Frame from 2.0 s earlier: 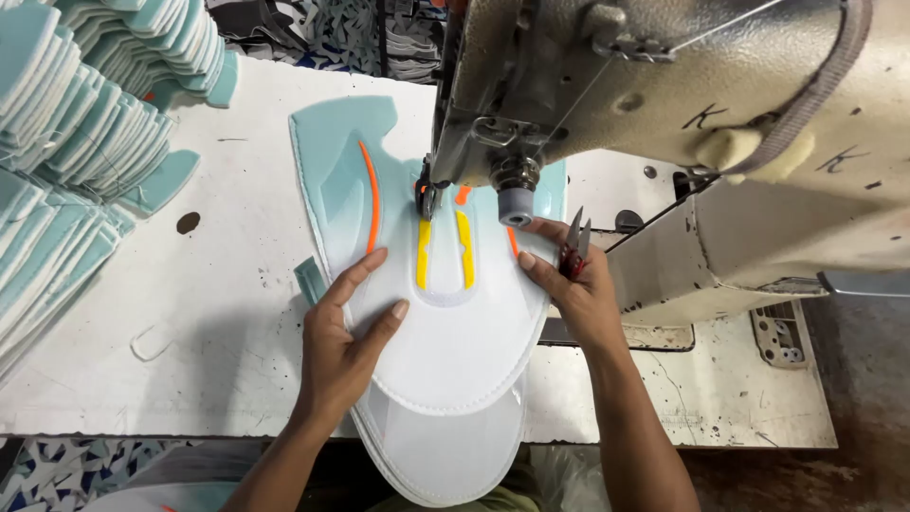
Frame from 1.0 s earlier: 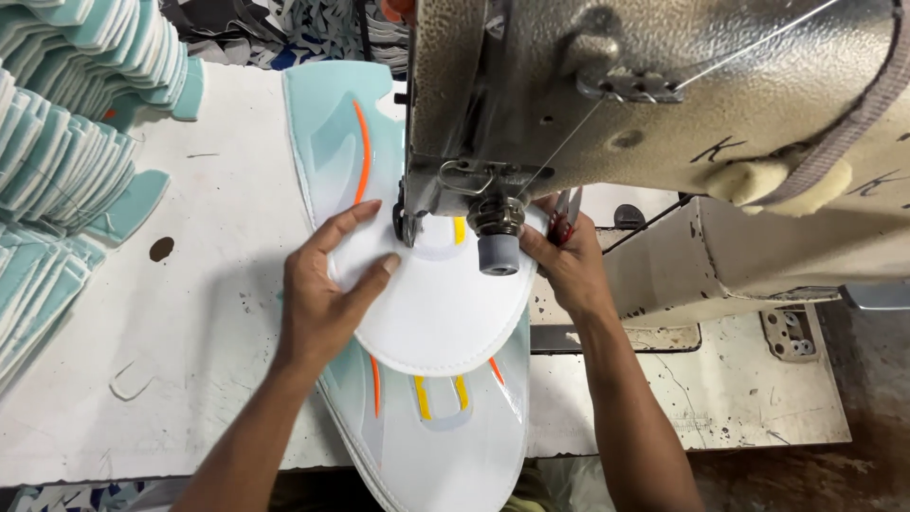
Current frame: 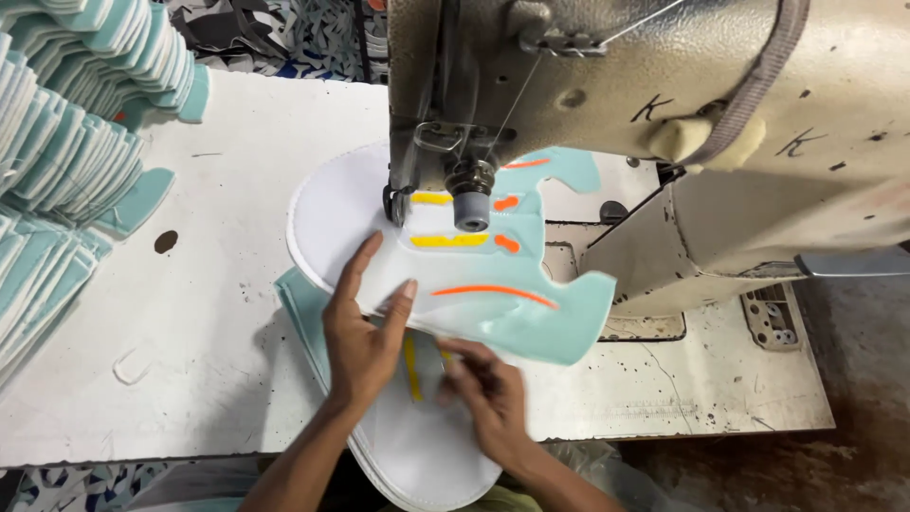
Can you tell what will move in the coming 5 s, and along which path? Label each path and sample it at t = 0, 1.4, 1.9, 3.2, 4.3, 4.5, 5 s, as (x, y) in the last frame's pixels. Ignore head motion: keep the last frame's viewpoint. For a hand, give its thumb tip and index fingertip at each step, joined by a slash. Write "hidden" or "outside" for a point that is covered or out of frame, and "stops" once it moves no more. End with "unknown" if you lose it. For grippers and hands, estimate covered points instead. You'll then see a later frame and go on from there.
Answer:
red-handled thread snips: hidden (555, 296) (555, 248) hidden (554, 303) (554, 287) (549, 266)
mint and white shoe upper: (445, 223) (402, 250) (398, 219) (383, 178) stops
mint and white shoe upper: (427, 387) (427, 387) (427, 387) (445, 424) (427, 290) (427, 275) (424, 259)
left hand: (411, 286)/(375, 238) (343, 266)/(326, 217) (341, 227)/(315, 179) (364, 466)/(340, 426) (358, 253)/(336, 206) (360, 237)/(336, 192) (316, 204)/(267, 167)
right hand: (458, 364)/(450, 331) (506, 297)/(511, 278) (507, 248)/(512, 233) (519, 413)/(542, 380) (499, 298)/(505, 282) (501, 281)/(505, 273) (495, 260)/(507, 247)

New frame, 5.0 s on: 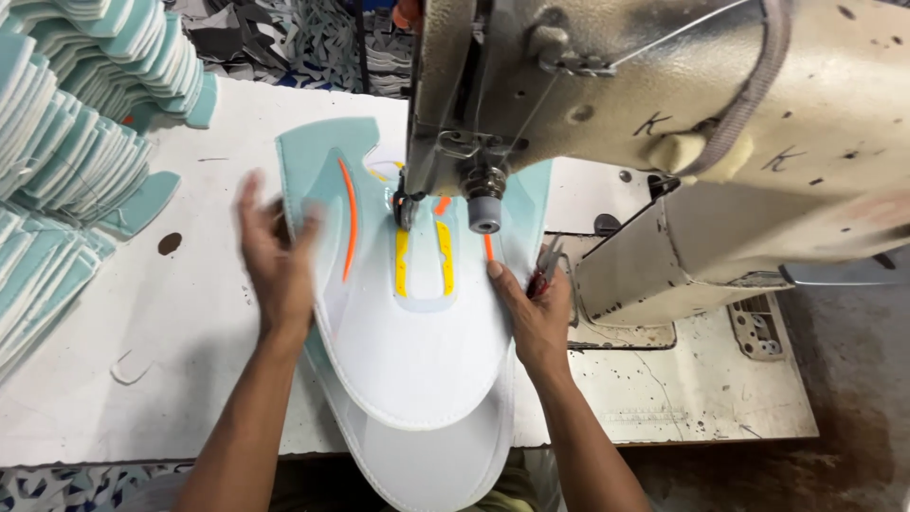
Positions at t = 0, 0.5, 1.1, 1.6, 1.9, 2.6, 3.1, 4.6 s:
red-handled thread snips: (545, 270) (512, 196) (536, 236) (555, 267) (550, 244) (542, 204) (524, 285) (564, 259)
mint and white shoe upper: (388, 161) (357, 73) (370, 23) (370, 40) (370, 50) (370, 69) stops
mint and white shoe upper: (422, 265) (419, 245) (419, 245) (431, 271) (424, 251) (423, 219) (424, 224) (432, 258)
left hand: (318, 211)/(270, 174) (285, 132)/(309, 123) (330, 61)/(284, 32) (393, 339)/(374, 280) (394, 317)/(373, 263) (392, 264)/(373, 211) (372, 225)/(366, 169) (358, 276)/(301, 208)
right hand: (492, 264)/(503, 252) (506, 207)/(519, 176) (469, 147)/(473, 120) (509, 283)/(506, 249) (502, 259)/(501, 228) (497, 217)/(500, 192) (480, 286)/(479, 257) (523, 272)/(526, 254)

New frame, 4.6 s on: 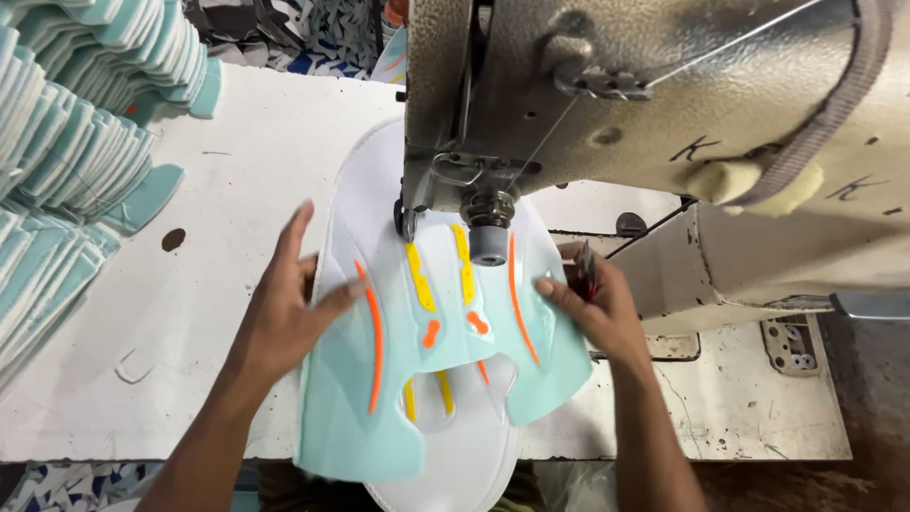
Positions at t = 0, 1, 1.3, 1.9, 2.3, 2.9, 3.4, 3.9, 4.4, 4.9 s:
red-handled thread snips: (584, 273) (567, 272) (577, 236) (534, 371) (603, 451) (580, 331) (577, 285) (574, 251) (598, 285) (594, 289)
mint and white shoe upper: (441, 273) (417, 249) (417, 238) (377, 166) (377, 166) (377, 166) (377, 166) (377, 166) (389, 159) (377, 9)
mint and white shoe upper: (431, 394) (431, 394) (431, 394) (414, 405) (459, 511) (405, 380) (408, 328) (416, 296) (428, 283) (428, 283)
left hand: (363, 283)/(307, 207) (351, 238)/(329, 174) (306, 208)/(298, 174) (365, 392)/(316, 360) unknown
right hand: (539, 286)/(544, 265) (519, 271)/(526, 253) (541, 241)/(534, 232) (492, 385)/(533, 346) (544, 466)/(559, 411) (521, 321)/(523, 307) (518, 280)/(520, 275) (517, 250)/(517, 250) (583, 292)/(577, 280) (510, 169)/(514, 178)

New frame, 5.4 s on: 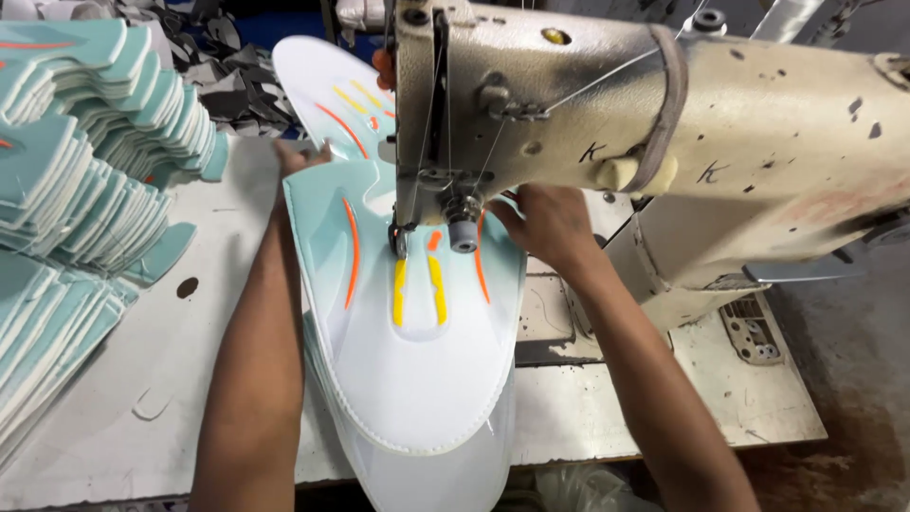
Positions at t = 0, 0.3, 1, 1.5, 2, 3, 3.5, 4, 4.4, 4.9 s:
red-handled thread snips: (552, 304) (550, 307) (524, 277) (519, 245) (518, 244) (535, 231) (545, 224) (537, 240) (545, 342) (534, 323)
mint and white shoe upper: (418, 294) (418, 294) (407, 303) (409, 269) (412, 256) (431, 282) (434, 278) (435, 286) (417, 310) (407, 295)
left hand: (301, 151)/(310, 143) (312, 337)/(273, 285) (382, 345)/(360, 299) (384, 308)/(362, 267) (383, 286)/(365, 245) (416, 368)/(372, 321) (390, 315)/(375, 271) (369, 291)/(374, 249) (353, 331)/(317, 281) (340, 311)/(314, 265)
right hand: (493, 209)/(501, 189) (515, 315)/(523, 268) (480, 292)/(481, 264) (480, 262)/(482, 236) (479, 255)/(480, 242) (441, 375)/(449, 332) (524, 224)/(526, 214) (507, 262)/(527, 259) (507, 344)/(505, 330) (495, 325)/(493, 309)

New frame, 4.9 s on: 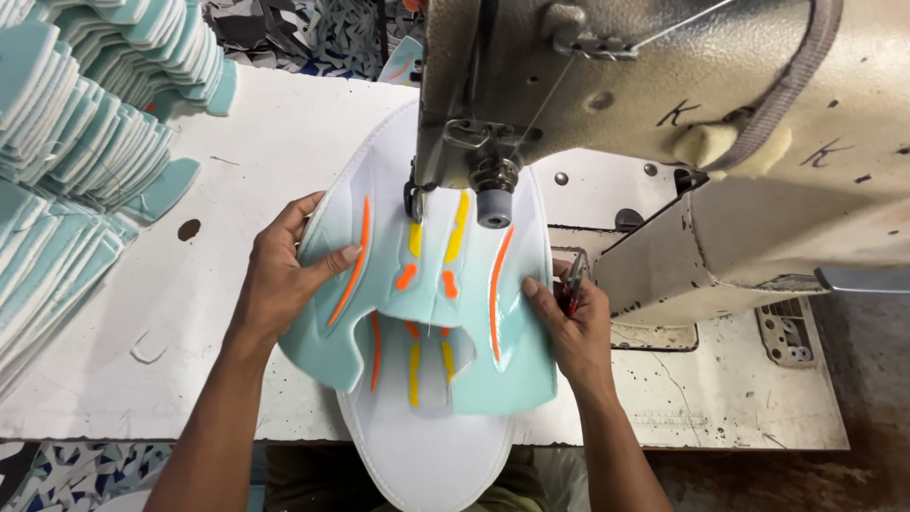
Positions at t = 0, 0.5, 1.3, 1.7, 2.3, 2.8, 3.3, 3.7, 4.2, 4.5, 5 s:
red-handled thread snips: (572, 286) (571, 240) (536, 364) (547, 409) (583, 340) (575, 313) (571, 270) (568, 244) (555, 228) (559, 237) (565, 251)
mint and white shoe upper: (437, 238) (438, 216) (416, 183) (416, 183) (416, 183) (416, 183) (416, 183) (416, 183) (397, 122) (384, 38) (388, 18)
mint and white shoe upper: (429, 375) (429, 375) (435, 396) (424, 447) (434, 388) (435, 334) (434, 291) (440, 274) (442, 253) stops
left hand: (361, 250)/(337, 197) (367, 216)/(334, 169) (385, 398)/(321, 352) (365, 433)/(300, 381) (371, 328)/(353, 283) (377, 286)/(364, 245) (378, 248)/(364, 209) (374, 237)/(350, 197) (330, 192)/(337, 171) (310, 121)/(336, 114) (310, 55)/(288, 62)
right hand: (527, 283)/(526, 267) (529, 240)/(529, 228) (499, 385)/(536, 343) (505, 412)/(528, 380) (531, 331)/(550, 300) (524, 302)/(538, 280) (522, 261)/(531, 254) (524, 239)/(530, 231) (547, 244)/(563, 212) (517, 172)/(520, 181) (524, 145)/(538, 133)

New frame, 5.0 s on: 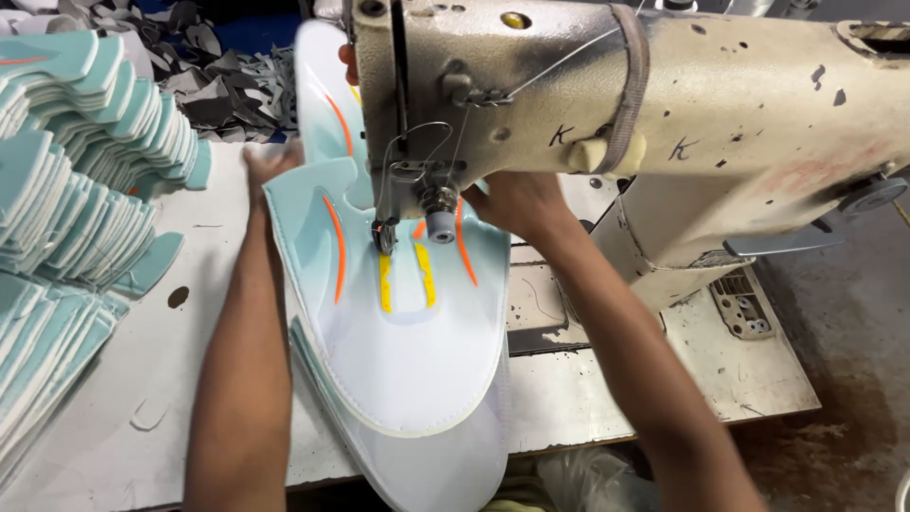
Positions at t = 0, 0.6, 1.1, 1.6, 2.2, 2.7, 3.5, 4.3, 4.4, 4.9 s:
red-handled thread snips: (508, 274) (517, 287) (506, 261) (504, 244) (493, 328) hidden hidden (535, 296) (536, 302) (527, 298)
mint and white shoe upper: (407, 282) (410, 302) (403, 280) (405, 266) (410, 274) (428, 272) (433, 281) (416, 299) (416, 302) (411, 291)
left hand: (269, 139)/(251, 147) (381, 359)/(362, 315) (378, 330)/(356, 290) (376, 302)/(356, 261) (364, 275)/(367, 233) (416, 347)/(365, 305) (380, 304)/(364, 262) (363, 277)/(333, 221) (357, 310)/(306, 258) (348, 306)/(326, 261)
right hand: (461, 191)/(472, 180) (477, 301)/(472, 270) (467, 275)/(466, 248) (469, 259)/(471, 233) (453, 323)/(455, 295) (434, 363)/(444, 323) (488, 222)/(494, 211) (497, 304)/(502, 299) (497, 307)/(502, 302) (490, 299)/(495, 297)

